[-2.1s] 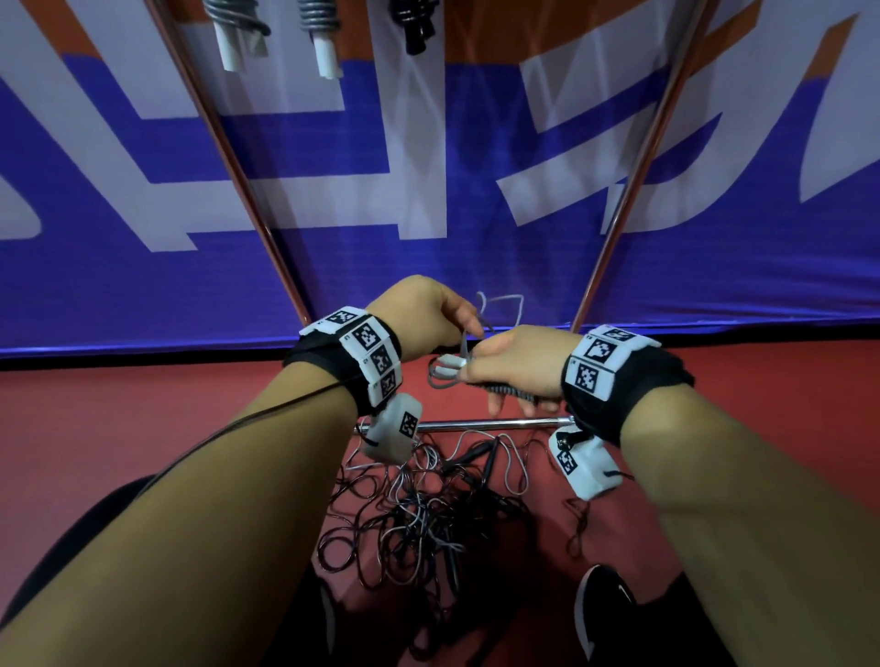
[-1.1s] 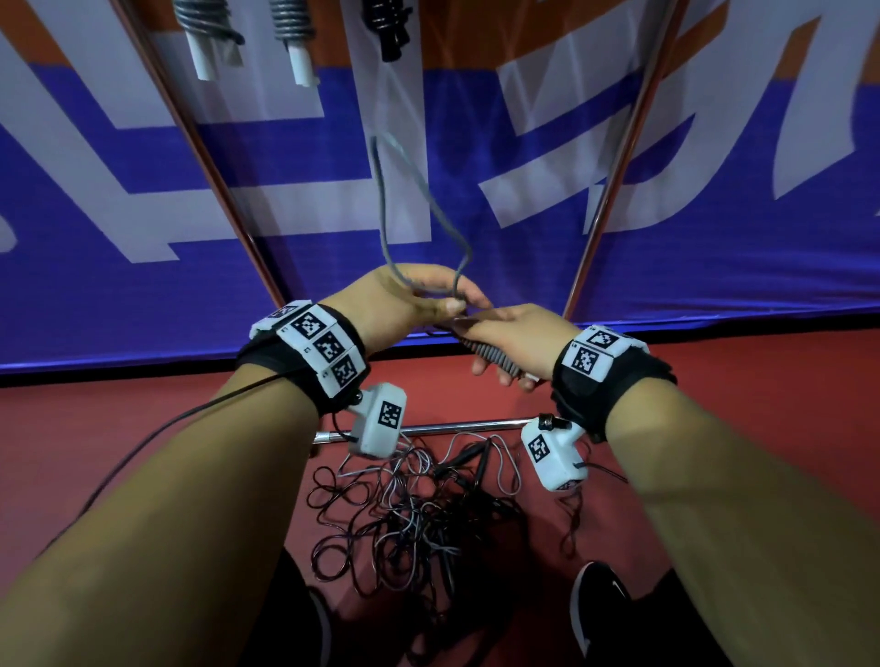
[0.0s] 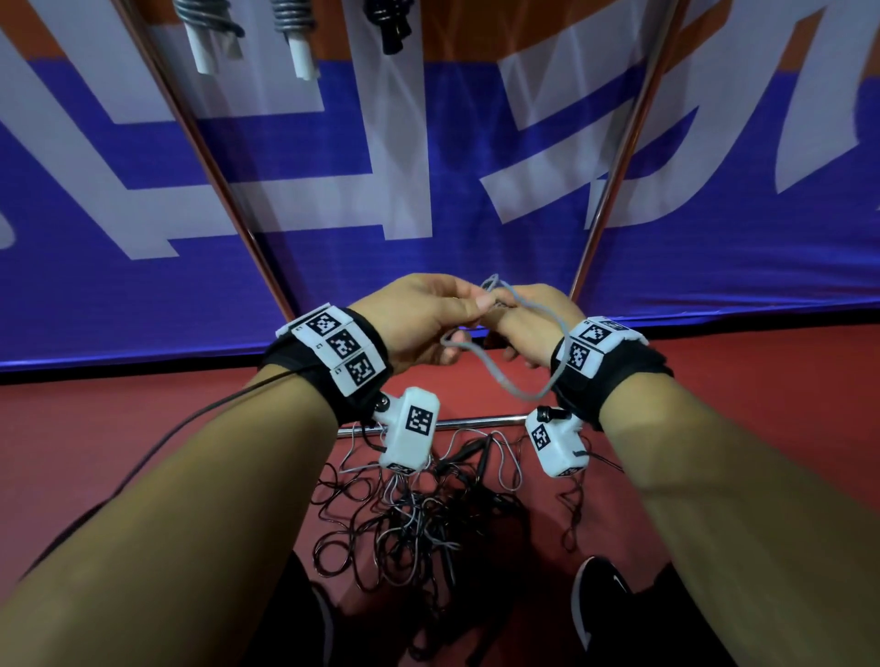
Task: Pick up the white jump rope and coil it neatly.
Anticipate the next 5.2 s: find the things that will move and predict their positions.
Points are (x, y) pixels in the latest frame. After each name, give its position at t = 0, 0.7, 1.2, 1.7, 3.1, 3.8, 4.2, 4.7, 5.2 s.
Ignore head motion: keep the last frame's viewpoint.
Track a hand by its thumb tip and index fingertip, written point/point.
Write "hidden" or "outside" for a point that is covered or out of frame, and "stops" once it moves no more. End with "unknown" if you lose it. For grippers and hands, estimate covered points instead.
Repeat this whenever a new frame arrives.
white-handled jump rope with gray cord: (495, 314) (496, 314) (497, 303) (492, 294) (490, 373) (486, 334) (497, 332) (500, 325) (486, 329)
left hand: (490, 297)/(492, 306) (492, 335)/(475, 348) (472, 307)/(471, 321) (463, 297)/(463, 328) (443, 331)/(458, 329) (464, 316)/(449, 333) (460, 347)/(454, 341) (451, 317)/(454, 332) (439, 335)/(438, 349)
right hand: (475, 302)/(476, 314) (480, 323)/(484, 316) (480, 308)/(493, 321) (475, 293)/(480, 299) (454, 343)/(462, 352) (472, 293)/(470, 311) (475, 277)/(472, 303) (477, 270)/(473, 295) (460, 280)/(456, 309)

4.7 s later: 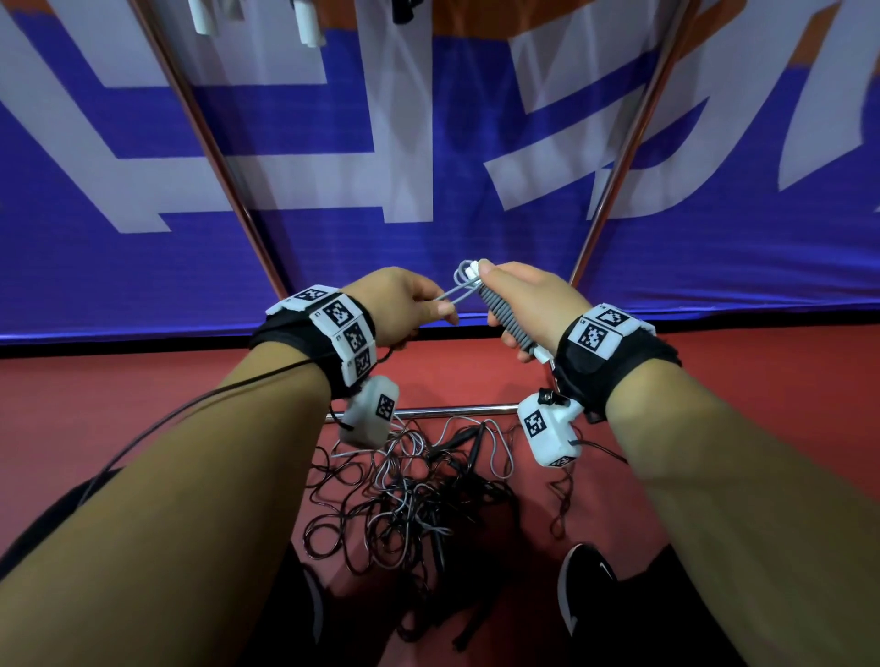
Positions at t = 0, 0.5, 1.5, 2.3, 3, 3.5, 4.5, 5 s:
white-handled jump rope with gray cord: (502, 312) (488, 315) (494, 346) (498, 317) (488, 317) (490, 318) (493, 328) (482, 321)
left hand: (453, 302)/(455, 318) (439, 320)/(438, 335) (468, 294)/(473, 288) (462, 280)/(446, 290) (449, 282)/(459, 265) (449, 275)/(448, 260) (462, 270)/(454, 267) (448, 281)/(458, 263)
right hand: (481, 254)/(476, 281) (464, 265)/(458, 294) (476, 291)/(466, 311) (486, 257)/(469, 295) (475, 261)/(462, 288) (479, 257)/(458, 292) (472, 265)/(466, 297) (466, 269)/(460, 292)

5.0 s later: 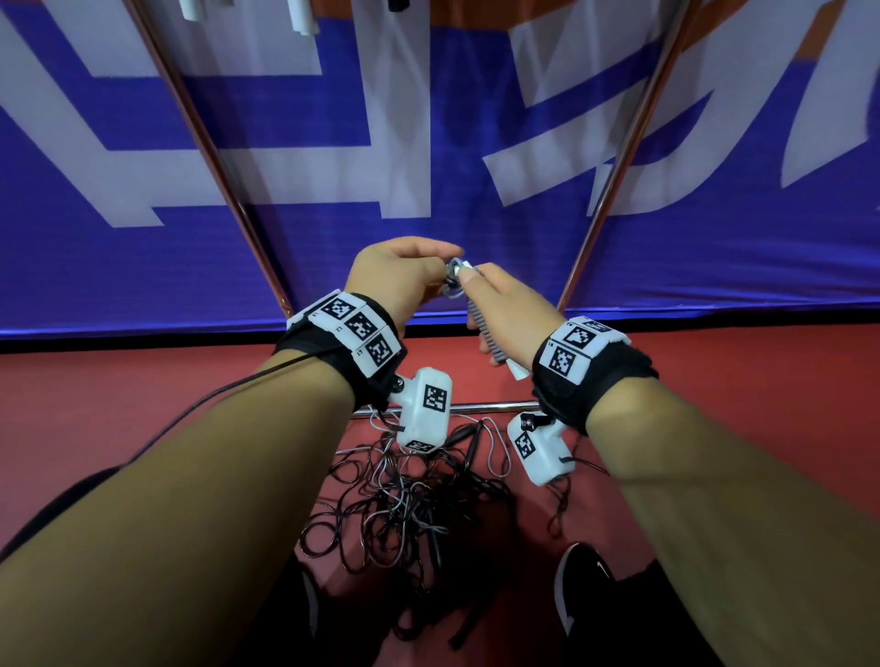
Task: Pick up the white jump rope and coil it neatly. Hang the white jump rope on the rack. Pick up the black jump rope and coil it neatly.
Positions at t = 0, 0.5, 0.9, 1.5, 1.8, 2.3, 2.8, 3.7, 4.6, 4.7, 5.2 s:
white-handled jump rope with gray cord: (480, 319) (480, 290) (480, 298) (457, 338) (452, 306) (462, 141) outside outside stops
black-handled jump rope with gray cord: (415, 483) (415, 483) (415, 483) (415, 483) (415, 483) (415, 483) (415, 483) (415, 483) (415, 483) (415, 483) (470, 385)
left hand: (445, 277)/(455, 260) (452, 258)/(451, 252) (441, 250)/(447, 249) (430, 268)/(435, 280) (445, 228)/(431, 256) outside outside outside (446, 446)/(449, 448) (449, 452)/(456, 447) (460, 456)/(455, 450)
right hand: (463, 266)/(457, 290) (451, 289)/(464, 307) (446, 297)/(472, 321) (439, 344)/(460, 326) (436, 293)/(441, 276) outside/(455, 3) outside (528, 64)/(521, 74) (482, 463)/(483, 469) (482, 471)/(484, 473) (461, 452)/(464, 463)

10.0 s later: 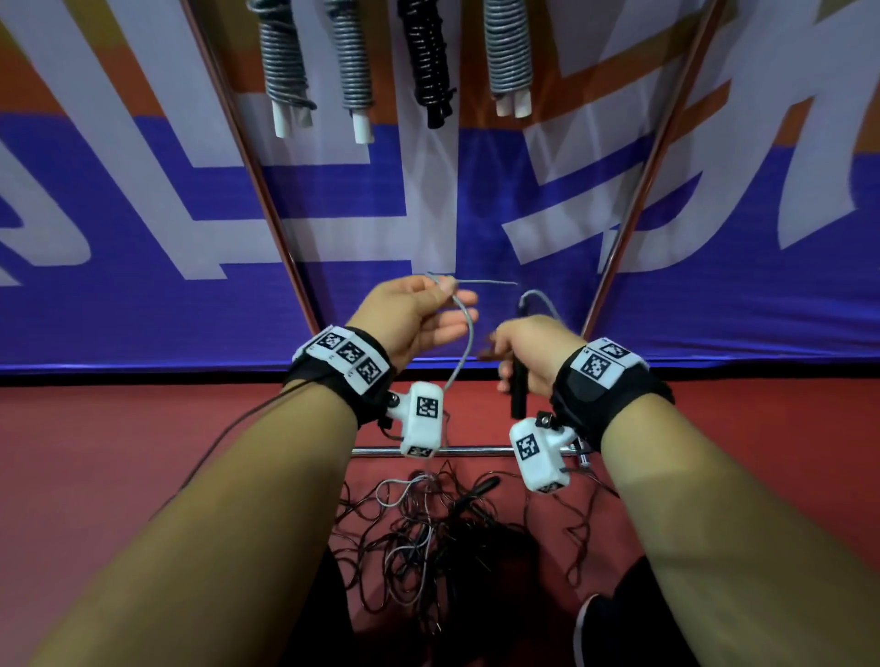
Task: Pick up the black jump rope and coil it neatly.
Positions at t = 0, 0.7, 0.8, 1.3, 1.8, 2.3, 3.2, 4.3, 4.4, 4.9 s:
black-handled jump rope with gray cord: (517, 355) (486, 333) (487, 327) (477, 363) (519, 329) (487, 355) (493, 381) stops
left hand: (450, 283)/(453, 288) (439, 375)/(457, 347) (445, 378)/(450, 363) (384, 267)/(403, 277) (458, 355)/(466, 362) (403, 259)/(425, 273) (424, 267)/(432, 264) (386, 278)/(395, 269) (372, 275)/(379, 269) (466, 326)/(466, 314)
right hand: (495, 352)/(483, 351) (463, 308)/(445, 282) (472, 303)/(457, 274) (438, 337)/(431, 356) (511, 279)/(498, 285) (451, 317)/(436, 337) (452, 365)/(438, 376) (471, 338)/(459, 381) (465, 357)/(458, 389) (453, 353)/(457, 373)

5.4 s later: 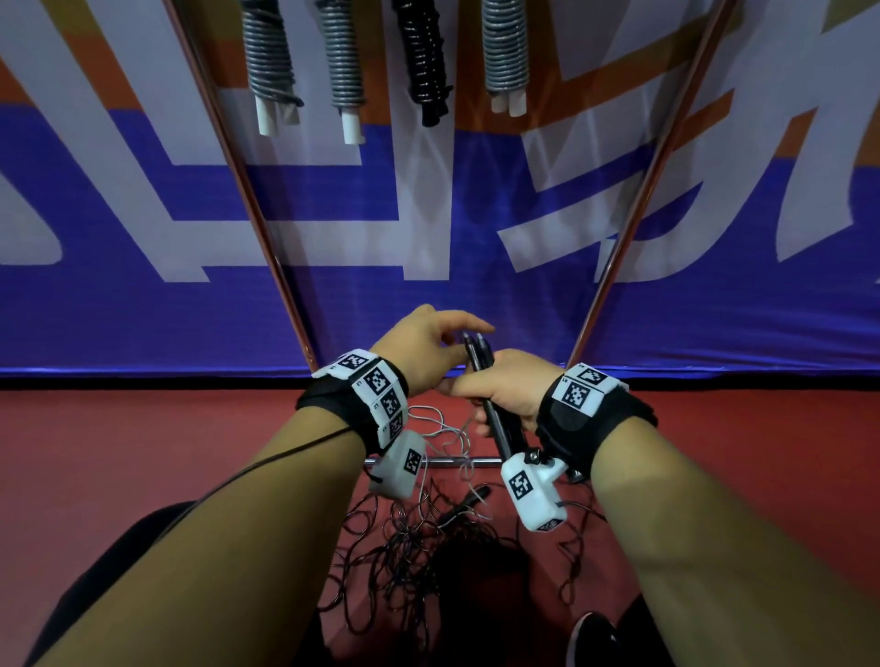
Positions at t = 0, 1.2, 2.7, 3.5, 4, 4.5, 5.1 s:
black-handled jump rope with gray cord: (492, 392) (493, 303) (479, 319) (479, 298) (491, 289) (538, 279) (466, 316)
left hand: (476, 347)/(493, 331) (454, 300)/(463, 312) (466, 292)/(468, 293) (469, 280)/(463, 288) (449, 263)/(454, 286) (501, 395)/(506, 385) (449, 331)/(441, 328)
right hand: (435, 390)/(454, 390) (478, 304)/(483, 340) (472, 354)/(462, 337) (429, 336)/(458, 311) (476, 325)/(466, 310) (511, 292)/(498, 285) (453, 350)/(441, 314)

